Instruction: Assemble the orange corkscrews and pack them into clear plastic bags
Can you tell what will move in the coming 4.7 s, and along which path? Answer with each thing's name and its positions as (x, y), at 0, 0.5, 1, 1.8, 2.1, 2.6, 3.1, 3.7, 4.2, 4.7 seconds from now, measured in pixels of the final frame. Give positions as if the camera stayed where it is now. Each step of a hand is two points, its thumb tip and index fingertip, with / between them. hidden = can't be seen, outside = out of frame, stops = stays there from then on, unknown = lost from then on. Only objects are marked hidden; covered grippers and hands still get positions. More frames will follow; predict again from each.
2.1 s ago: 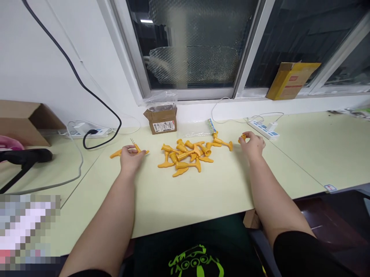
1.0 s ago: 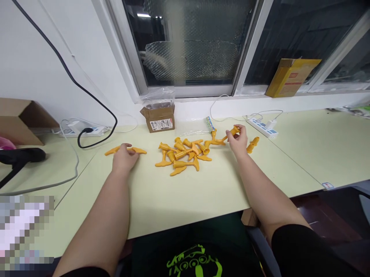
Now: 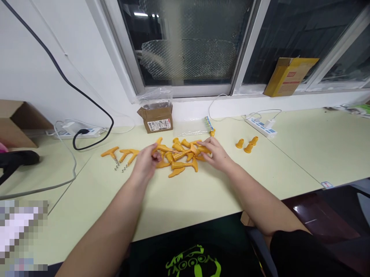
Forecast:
orange T-handle corkscrew: (157, 148) (131, 158) (124, 148) (119, 149) stops
orange T-handle corkscrew: hidden hidden hidden (157, 148) (136, 153) (140, 159) (138, 155) (127, 152) stops
orange T-handle corkscrew: hidden hidden hidden hidden (204, 157) (204, 157) (204, 158) (182, 154) (155, 153) (137, 158)
orange corkscrew sheath: (203, 149) (233, 143) stops
orange corkscrew sheath: hidden hidden (205, 147) (199, 153) (222, 142) (228, 146) (228, 150) stops
orange corkscrew sheath: hidden hidden hidden hidden (205, 146) (205, 146) (207, 144) (201, 153) (204, 150) (220, 150)
left hand: (163, 145)/(161, 151) (140, 155)/(130, 154) (135, 152)/(131, 150) (161, 145)/(161, 145) (143, 148)/(141, 151) (147, 159)/(140, 153) (147, 149)/(148, 145) (184, 165)/(190, 161) (157, 144)/(150, 144) (145, 155)/(137, 154)
right hand: (200, 155)/(196, 148) (228, 143)/(230, 139) (204, 148)/(205, 146) (202, 156)/(204, 152) (219, 146)/(218, 138) (225, 149)/(228, 144) (204, 146)/(207, 143) (200, 149)/(202, 152) (201, 152)/(198, 145) (221, 149)/(222, 146)

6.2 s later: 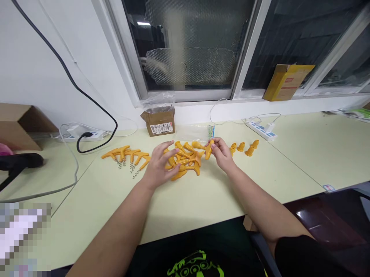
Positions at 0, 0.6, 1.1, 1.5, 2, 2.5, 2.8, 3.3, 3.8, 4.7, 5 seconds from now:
orange T-handle corkscrew: (209, 150) (182, 161) (170, 152) (138, 147) (101, 172) (107, 168) stops
orange T-handle corkscrew: hidden hidden hidden hidden hidden hidden hidden (187, 166) (153, 190) (110, 187) (112, 184)
orange corkscrew sheath: (198, 145) (196, 171) (190, 160) (210, 147) (242, 160) stops
orange corkscrew sheath: hidden hidden hidden hidden hidden hidden hidden (203, 159) (218, 179) (252, 154) (249, 157)
left hand: (176, 163)/(177, 151) (186, 163)/(182, 157) (175, 153)/(169, 152) (140, 143)/(137, 146) (111, 170)/(95, 169) (119, 164)/(106, 165) (155, 155)/(153, 152) (190, 173)/(191, 159) (156, 186)/(154, 185) (111, 179)/(104, 182) (163, 149)/(161, 149)
right hand: (212, 144)/(211, 142) (192, 163)/(192, 162) (193, 159)/(192, 159) (212, 151)/(215, 149) (239, 165)/(241, 158) (194, 164)/(187, 162) (193, 160)/(185, 152) (205, 156)/(207, 158) (220, 183)/(216, 177) (247, 157)/(251, 151) (183, 175)/(177, 165)

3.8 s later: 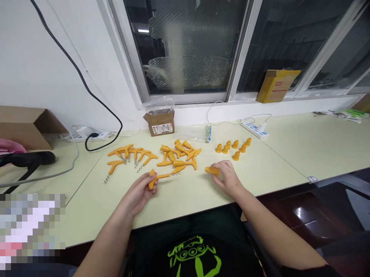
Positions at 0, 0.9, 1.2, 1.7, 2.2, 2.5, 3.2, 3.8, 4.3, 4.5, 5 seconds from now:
orange T-handle corkscrew: (155, 179) (118, 179) (120, 174) stops
orange T-handle corkscrew: hidden hidden (179, 161) (184, 152) (170, 152) (146, 147) (134, 159) (123, 171) stops
orange T-handle corkscrew: hidden hidden hidden hidden hidden hidden hidden (184, 157) (184, 150) (176, 151) (172, 152)
orange corkscrew sheath: (212, 171) (243, 149) (240, 152) (240, 152) (240, 152) (240, 152) (240, 152) (240, 152) (240, 152) hidden hidden
orange corkscrew sheath: hidden hidden hidden (194, 146) (198, 147) (213, 152) (226, 156) stops
orange corkscrew sheath: hidden hidden hidden hidden hidden hidden hidden hidden (190, 165) (192, 152) (193, 149)
left hand: (158, 176)/(156, 176) (118, 172)/(111, 175) (164, 144)/(162, 145) (186, 162)/(185, 151) (169, 148)/(169, 146) (148, 146)/(145, 142) unknown
right hand: (214, 175)/(210, 169) (239, 152)/(243, 147) (182, 169)/(176, 160) (195, 142)/(195, 143) (199, 151)/(194, 145) (211, 154)/(211, 151) (203, 159)/(198, 152) (189, 157)/(183, 155) (187, 153)/(189, 146) (187, 154)/(187, 148) (193, 152)/(189, 146)

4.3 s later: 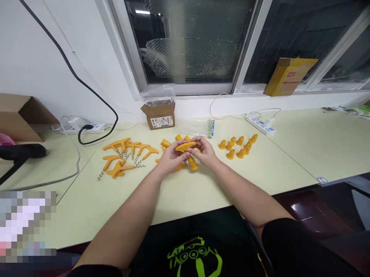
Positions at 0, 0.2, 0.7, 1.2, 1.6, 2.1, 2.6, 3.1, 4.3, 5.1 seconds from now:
orange T-handle corkscrew: (186, 147) (177, 147) (172, 148) (142, 135) (130, 135) (141, 173) (134, 162) (131, 165) stops
orange T-handle corkscrew: (177, 165) (177, 165) (177, 165) (177, 165) (177, 165) (179, 161) (184, 155) (185, 152) (138, 169) (140, 166)
orange corkscrew sheath: (193, 163) (194, 149) (195, 145) (211, 146) (213, 146) (217, 148) stops
orange corkscrew sheath: (172, 153) (172, 153) (172, 153) (172, 153) (172, 153) (174, 155) (185, 152) (197, 148) (225, 156) (225, 155)
orange corkscrew sheath: hidden hidden hidden (166, 143) (166, 143) (166, 143) (166, 143) (166, 143) (166, 143) (178, 144)
left hand: (191, 153)/(188, 145) (183, 149)/(178, 147) (171, 143)/(169, 140) (150, 137)/(143, 134) (132, 134)/(127, 131) (143, 175)/(144, 168) (139, 161)/(138, 158) (188, 159)/(192, 157) (145, 171)/(139, 165) (165, 148)/(171, 140)
right hand: (189, 150)/(191, 142) (188, 150)/(189, 144) (195, 148)/(191, 142) (211, 147)/(210, 141) (211, 146)/(208, 140) (179, 169)/(182, 167) (186, 159)/(180, 150) (195, 139)/(199, 147) (223, 156)/(227, 154) (191, 161)/(190, 157)

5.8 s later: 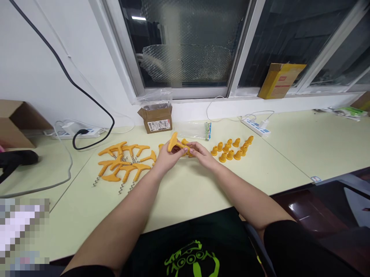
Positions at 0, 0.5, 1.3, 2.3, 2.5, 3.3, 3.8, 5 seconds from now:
orange T-handle corkscrew: (175, 142) (172, 147) (162, 151) (144, 169) hidden hidden hidden hidden
orange T-handle corkscrew: (162, 162) (162, 162) (162, 162) (162, 162) (162, 161) (173, 146) (168, 147) (165, 163)
orange corkscrew sheath: (186, 149) (190, 154) (201, 152) (218, 158) (218, 158) (218, 158) (218, 158) hidden
orange corkscrew sheath: hidden hidden hidden (162, 149) (162, 149) (188, 156) (185, 149) (208, 153)
left hand: (188, 149)/(183, 146) (180, 146)/(174, 146) (168, 153)/(165, 147) (148, 170)/(148, 162) (162, 165)/(164, 162) (175, 147)/(170, 145) (169, 144)/(164, 144) (170, 161)/(166, 159)
right hand: (188, 150)/(187, 147) (185, 157)/(187, 154) (198, 154)/(194, 148) (181, 169)/(177, 160) (187, 155)/(184, 149) (182, 154)/(184, 159) (185, 152)/(184, 150) (205, 153)/(207, 150)

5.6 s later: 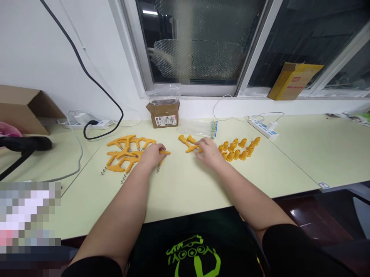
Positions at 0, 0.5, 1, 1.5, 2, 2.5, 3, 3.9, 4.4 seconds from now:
orange T-handle corkscrew: (191, 148) (190, 163) (176, 150) (176, 152) (161, 149) (168, 151) (166, 148) hidden hidden
orange T-handle corkscrew: (202, 147) (202, 147) (202, 147) (202, 147) (202, 147) (200, 146) (194, 160) (178, 152) (156, 144)
orange corkscrew sheath: (183, 138) (183, 141) (184, 144) (190, 154) (207, 145) (210, 147) (212, 148) hidden hidden
orange corkscrew sheath: (191, 139) (191, 139) (191, 139) (191, 139) (191, 139) (192, 139) (188, 149) (194, 148) (202, 153)
left hand: (167, 155)/(165, 152) (187, 170)/(191, 155) (180, 152)/(182, 152) (176, 142)/(175, 142) (168, 145)/(161, 143) (175, 157)/(173, 152) (171, 148)/(173, 145) (178, 149)/(179, 146) (162, 144)/(159, 140)
right hand: (198, 153)/(195, 145) (187, 157)/(187, 157) (193, 148)/(192, 143) (184, 156)/(185, 155) (203, 147)/(202, 143) (200, 149)/(197, 143) (190, 155)/(189, 149) (190, 150)/(191, 149) (201, 154)/(200, 151)

